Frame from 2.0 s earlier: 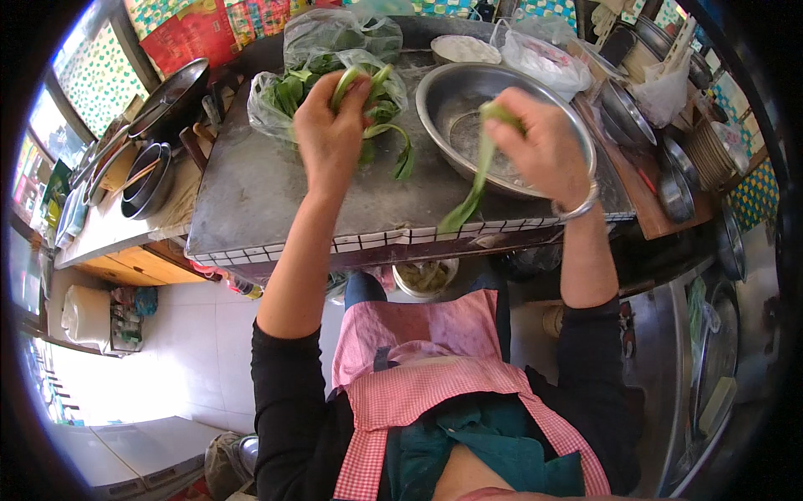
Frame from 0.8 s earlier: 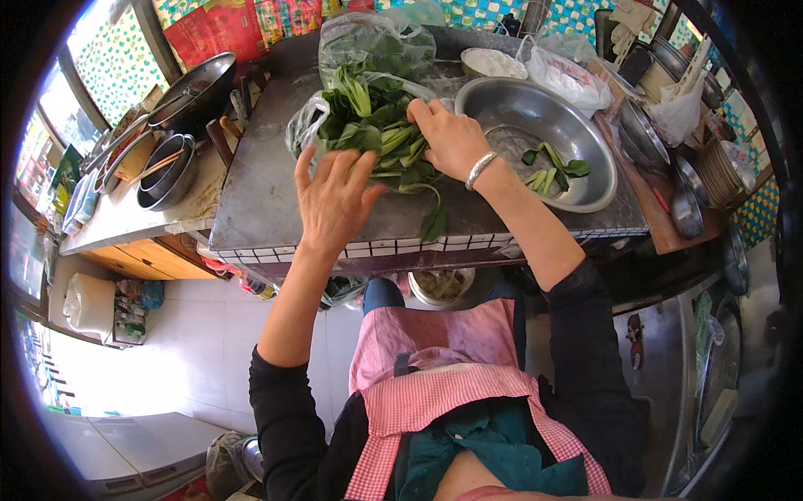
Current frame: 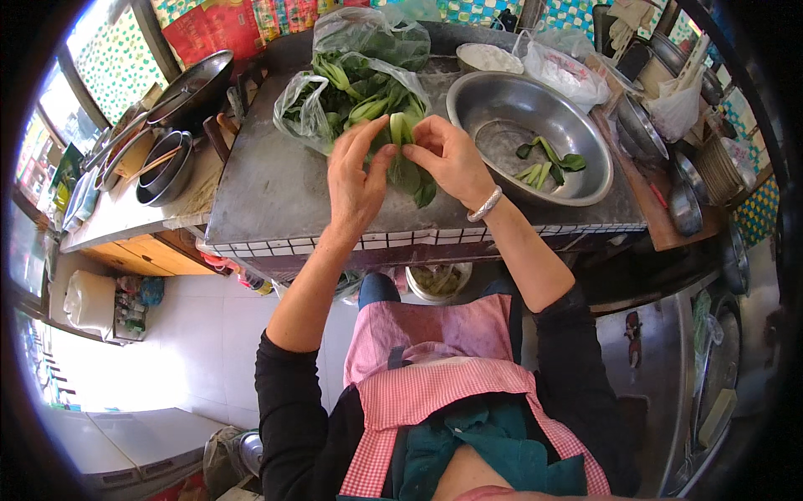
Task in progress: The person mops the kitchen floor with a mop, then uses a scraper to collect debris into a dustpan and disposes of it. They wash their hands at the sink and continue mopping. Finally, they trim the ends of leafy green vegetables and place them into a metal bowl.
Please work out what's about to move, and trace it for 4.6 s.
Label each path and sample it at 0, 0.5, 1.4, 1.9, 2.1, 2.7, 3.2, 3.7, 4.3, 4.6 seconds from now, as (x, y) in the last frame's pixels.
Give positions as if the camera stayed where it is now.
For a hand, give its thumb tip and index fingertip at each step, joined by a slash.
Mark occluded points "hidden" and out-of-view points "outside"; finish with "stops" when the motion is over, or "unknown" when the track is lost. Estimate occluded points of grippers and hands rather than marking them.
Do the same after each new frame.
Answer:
small bok choy: (403, 148) (422, 156) (506, 137) (542, 144) (542, 144) (542, 144) hidden hidden hidden hidden
large bok choy: (369, 108) (369, 108) (369, 108) (369, 108) (369, 108) (381, 132) (447, 45) (405, 176) (407, 177) (418, 189)
left hand: (388, 152)/(384, 121) (396, 156)/(408, 140) (493, 135)/(493, 116) (486, 94)/(483, 67) (355, 120)/(341, 114) (380, 148)/(368, 129) (385, 147)/(377, 121) (400, 147)/(398, 131) (411, 157)/(410, 131) (424, 171)/(434, 145)
right hand: (403, 150)/(411, 140) (434, 172)/(443, 178) (519, 136)/(514, 134) (571, 121)/(583, 107) (518, 139)/(522, 123) (399, 140)/(383, 125) (457, 50)/(475, 38) (404, 172)/(414, 143) (423, 159)/(414, 144) (431, 165)/(437, 161)

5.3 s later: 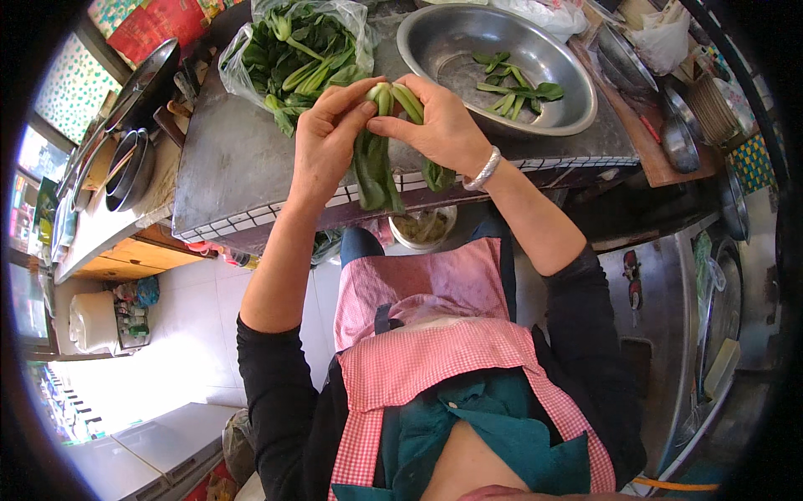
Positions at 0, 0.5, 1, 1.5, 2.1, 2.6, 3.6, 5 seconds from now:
large bok choy: (381, 132) (394, 132) (390, 138) (429, 109) (357, 106) (382, 108) (390, 99) (519, 86)
left hand: (371, 104)/(380, 81) (385, 119)/(388, 101) (364, 118)/(368, 99) (383, 123)/(391, 96) (359, 90)/(364, 79) (353, 104)/(361, 92) (365, 102)/(373, 86) (277, 54)/(287, 38)
right hand: (375, 127)/(392, 108) (387, 130)/(403, 115) (375, 140)/(386, 120) (436, 111)/(438, 100) (424, 80)/(414, 39) (413, 118)/(406, 109) (425, 120)/(430, 116) (339, 127)/(335, 119)

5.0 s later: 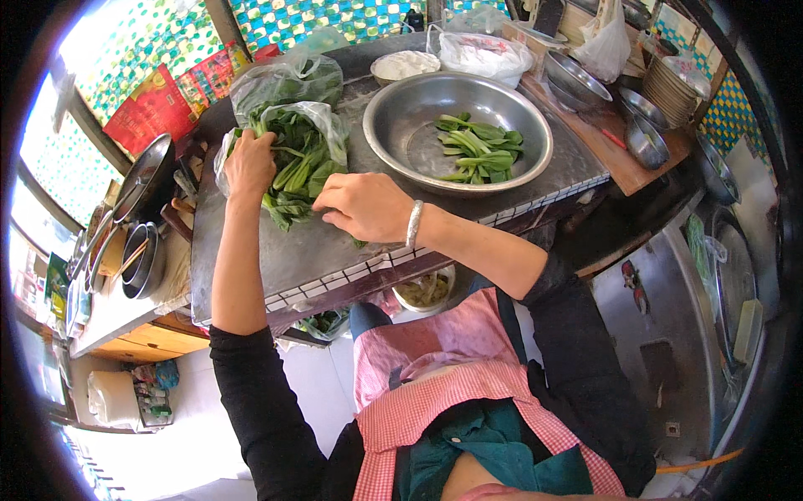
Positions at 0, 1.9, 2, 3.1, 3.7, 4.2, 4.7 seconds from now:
leafy bok choy: (261, 130) (330, 199) (338, 197) (418, 178) (476, 130) hidden hidden
left hand: (265, 154)/(271, 137) (310, 187)/(313, 163) (322, 187)/(323, 164) (385, 174)/(389, 162) (389, 144)/(376, 122) (313, 188)/(302, 183) (319, 183)/(309, 175)
right hand: (328, 220)/(323, 212) (352, 178)/(361, 174) (346, 182)/(356, 175) (428, 178)/(425, 170) (477, 115)/(479, 106) (352, 180)/(339, 163) unknown

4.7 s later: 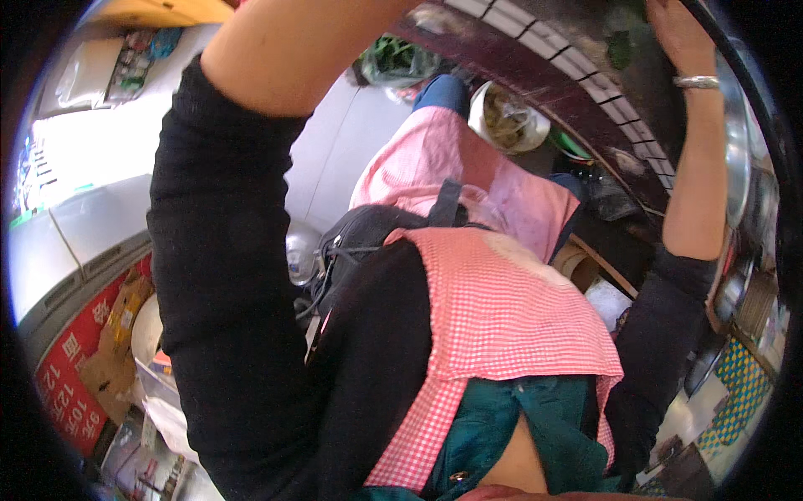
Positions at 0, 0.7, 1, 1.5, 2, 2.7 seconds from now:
small bok choy: hidden hidden (678, 2) (713, 38) hidden hidden

